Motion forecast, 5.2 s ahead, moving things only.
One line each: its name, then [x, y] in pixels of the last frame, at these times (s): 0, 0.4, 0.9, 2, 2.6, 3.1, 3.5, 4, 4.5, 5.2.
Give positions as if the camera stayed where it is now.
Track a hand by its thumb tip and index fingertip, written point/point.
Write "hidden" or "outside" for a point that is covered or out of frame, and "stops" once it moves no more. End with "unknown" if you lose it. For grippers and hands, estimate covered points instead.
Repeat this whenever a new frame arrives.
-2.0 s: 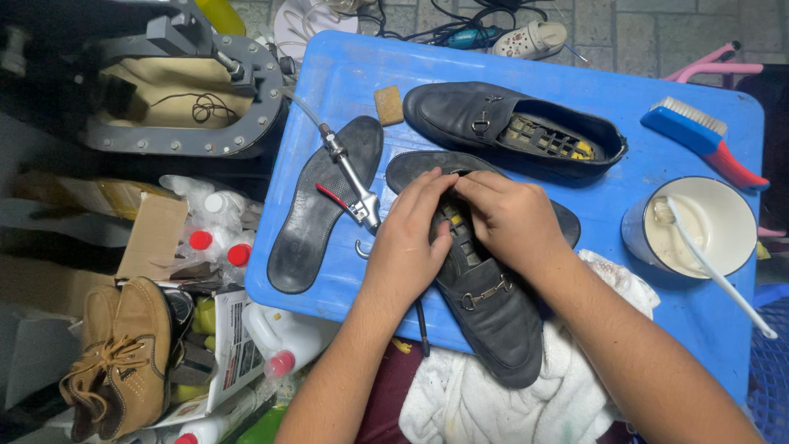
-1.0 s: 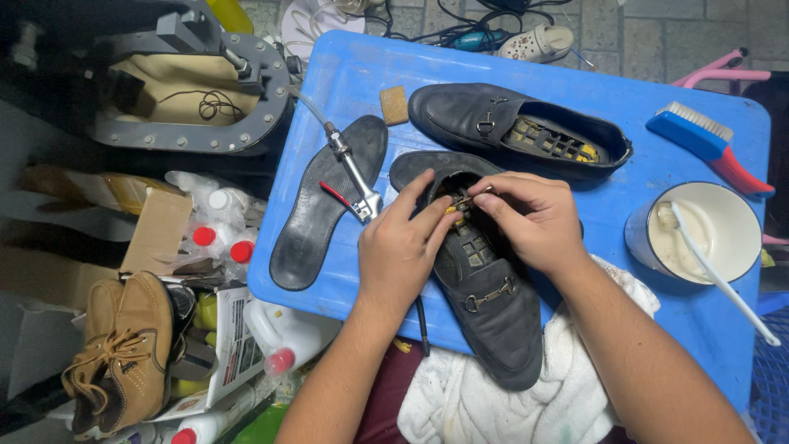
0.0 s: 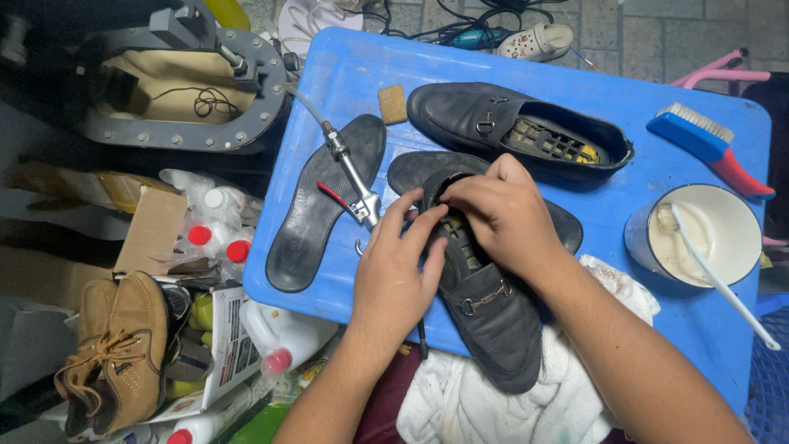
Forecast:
black leather loafer with metal buckle: [485, 289] [483, 289] [483, 291] [438, 296] [448, 295] stops
small silver key: hidden hidden hidden hidden hidden [467, 189] [463, 193] [458, 198] [453, 203] hidden
left hand: [445, 244]/[440, 206] [442, 241]/[430, 201] [435, 240]/[431, 201] [437, 253]/[428, 189] [452, 250]/[437, 191] [452, 251]/[439, 191] [451, 252]/[437, 192] stops
right hand: [459, 208]/[447, 195] [459, 209]/[444, 195] [459, 200]/[454, 193] [477, 217]/[469, 201] [482, 208]/[458, 188] [463, 199]/[460, 192] [471, 208]/[457, 192] [460, 206]/[454, 195] stops

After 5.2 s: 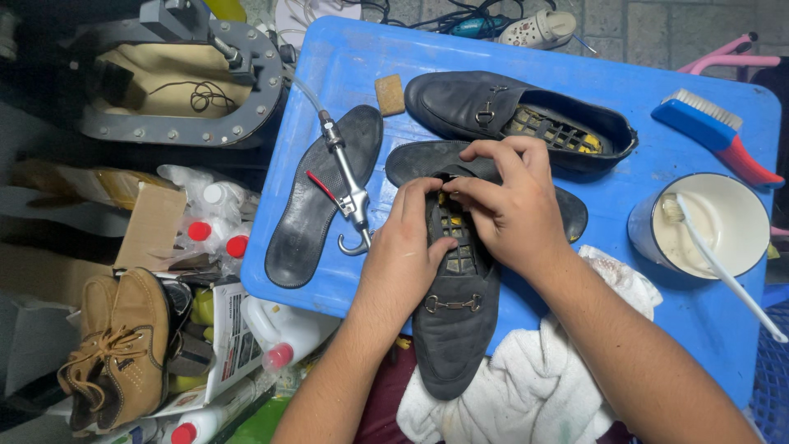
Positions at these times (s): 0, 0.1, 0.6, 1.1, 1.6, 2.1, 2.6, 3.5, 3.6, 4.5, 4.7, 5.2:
black leather loafer with metal buckle: [455, 292] [456, 292] [455, 294] [455, 293] [455, 296] [440, 282] [247, 333] [248, 372] [216, 352] [282, 384] [292, 372] [242, 385]
small silver key: hidden hidden hidden hidden hidden [512, 164] [477, 204] stops
left hand: [455, 243]/[434, 182] [455, 243]/[434, 183] [457, 245]/[438, 184] [453, 244]/[436, 182] [454, 245]/[433, 183] [404, 218]/[387, 178] [224, 308]/[190, 300] [167, 361]/[190, 315] [173, 361]/[199, 308] [174, 337]/[208, 294] [192, 346]/[187, 304] [150, 352]/[216, 313]
right hand: [464, 199]/[452, 186] [462, 200]/[451, 190] [460, 197]/[458, 189] [463, 200]/[458, 186] [463, 203]/[458, 192] [513, 162]/[509, 149] [287, 429]/[270, 323] [301, 428]/[242, 377] [297, 410]/[241, 363] [286, 370]/[283, 335] [305, 343]/[296, 324] [382, 257]/[346, 238]

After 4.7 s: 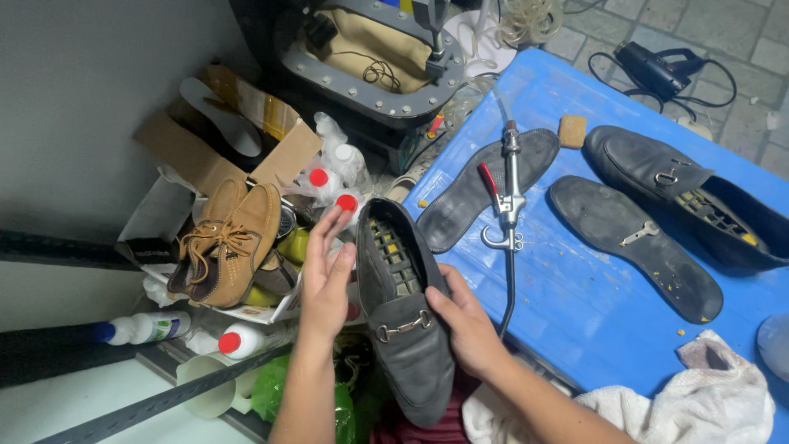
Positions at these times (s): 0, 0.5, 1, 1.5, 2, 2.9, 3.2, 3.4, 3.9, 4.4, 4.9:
black leather loafer with metal buckle: [403, 311] [349, 303] [336, 309] [344, 312] [370, 283] [231, 302] [234, 306] [251, 300] stops
metal air blow gun with red trigger: [509, 207] [509, 207] [516, 198] [519, 207] [491, 205] [410, 201] [404, 204] [400, 203] [394, 212] [380, 220] [375, 228]
black insole: [482, 187] [482, 187] [468, 175] [473, 169] [473, 180] [506, 169] [497, 172] stops
left hand: [346, 247]/[341, 212] [292, 238]/[353, 232] [271, 239]/[325, 232] [288, 239]/[344, 233] [333, 199]/[381, 203] [131, 288]/[171, 253] [151, 281]/[191, 251] [150, 281]/[192, 253] [146, 285]/[194, 257] [164, 277]/[211, 250] [158, 279]/[211, 251]
right hand: [430, 289]/[418, 271] [536, 243]/[510, 214] [538, 172]/[487, 167] [532, 194]/[494, 176] [532, 187]/[481, 164] [424, 197]/[424, 179] [417, 201]/[416, 181] [415, 202]/[415, 180] [411, 212]/[411, 191] [397, 221]/[404, 205] [395, 226]/[400, 212]

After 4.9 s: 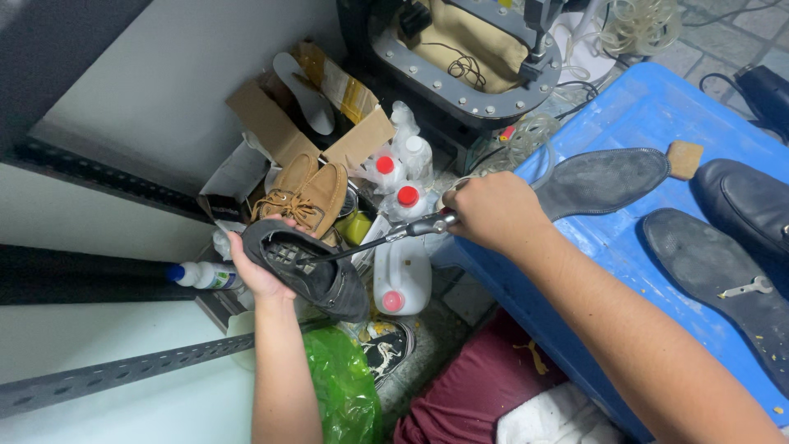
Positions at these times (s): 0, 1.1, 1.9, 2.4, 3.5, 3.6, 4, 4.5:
black leather loafer with metal buckle: [306, 270] [308, 272] [327, 272] [322, 271] [322, 260] [324, 259] [311, 269] [321, 268]
metal air blow gun with red trigger: [432, 223] [431, 228] [414, 224] [421, 229] [422, 230] [421, 232] [418, 226] [415, 217]
left hand: [226, 235]/[275, 217] [228, 241]/[270, 225] [245, 242]/[286, 222] [241, 244]/[288, 225] [313, 249]/[319, 226] [319, 245]/[322, 225] [274, 226]/[298, 219] [236, 235]/[273, 217]
right hand: [453, 226]/[461, 212] [453, 234]/[469, 222] [431, 231]/[451, 221] [444, 234]/[460, 224] [447, 226]/[450, 218] [448, 225]/[453, 220] [446, 223]/[449, 214] [436, 224]/[447, 210]

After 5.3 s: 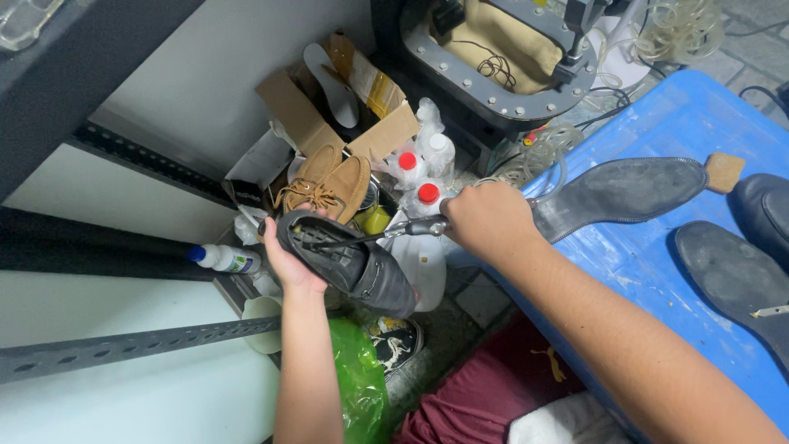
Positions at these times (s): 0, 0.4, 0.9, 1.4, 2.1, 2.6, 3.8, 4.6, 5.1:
black leather loafer with metal buckle: [346, 263] [345, 267] [340, 268] [346, 266] [343, 267] [347, 259] [335, 268] [330, 270] [328, 278]
metal air blow gun with red trigger: [428, 226] [430, 223] [427, 220] [423, 222] [425, 223] [422, 224] [425, 228] [434, 249] [435, 239]
left hand: [265, 220]/[305, 207] [266, 219]/[308, 210] [261, 220]/[301, 211] [264, 224]/[303, 209] [262, 224]/[302, 213] [260, 227]/[297, 210] [247, 227]/[297, 218] [255, 217]/[316, 222] [261, 218]/[309, 218]
right hand: [450, 230]/[460, 220] [453, 229]/[463, 218] [450, 225]/[461, 215] [451, 223]/[459, 218] [448, 228]/[459, 219] [447, 227]/[457, 220] [445, 232]/[460, 224] [466, 243]/[473, 237] [470, 228]/[473, 231]

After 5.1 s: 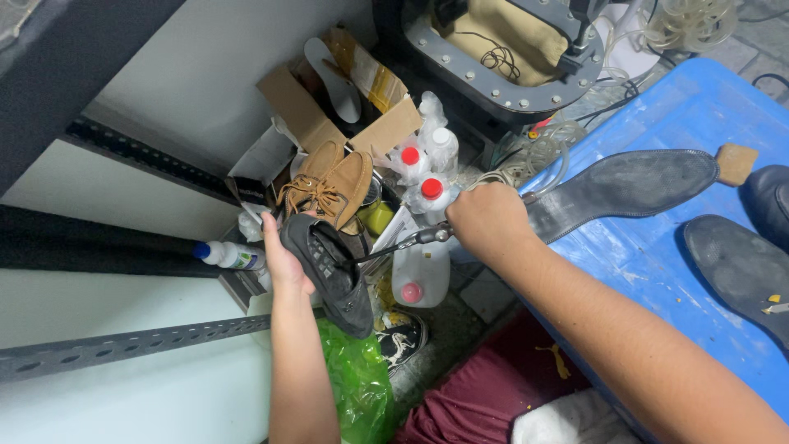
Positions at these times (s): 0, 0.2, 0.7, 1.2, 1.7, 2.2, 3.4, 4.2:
black leather loafer with metal buckle: [329, 274] [327, 272] [335, 267] [350, 260] [358, 252] [342, 259] [326, 266] [369, 260]
metal air blow gun with red trigger: [434, 234] [433, 230] [428, 222] [422, 223] [424, 220] [435, 231] [437, 220] [430, 222]
left hand: [262, 215]/[309, 215] [256, 220]/[296, 208] [248, 230]/[281, 207] [260, 231]/[289, 210] [266, 229]/[294, 214] [258, 220]/[288, 218] [264, 216]/[294, 217] [273, 232]/[310, 220]

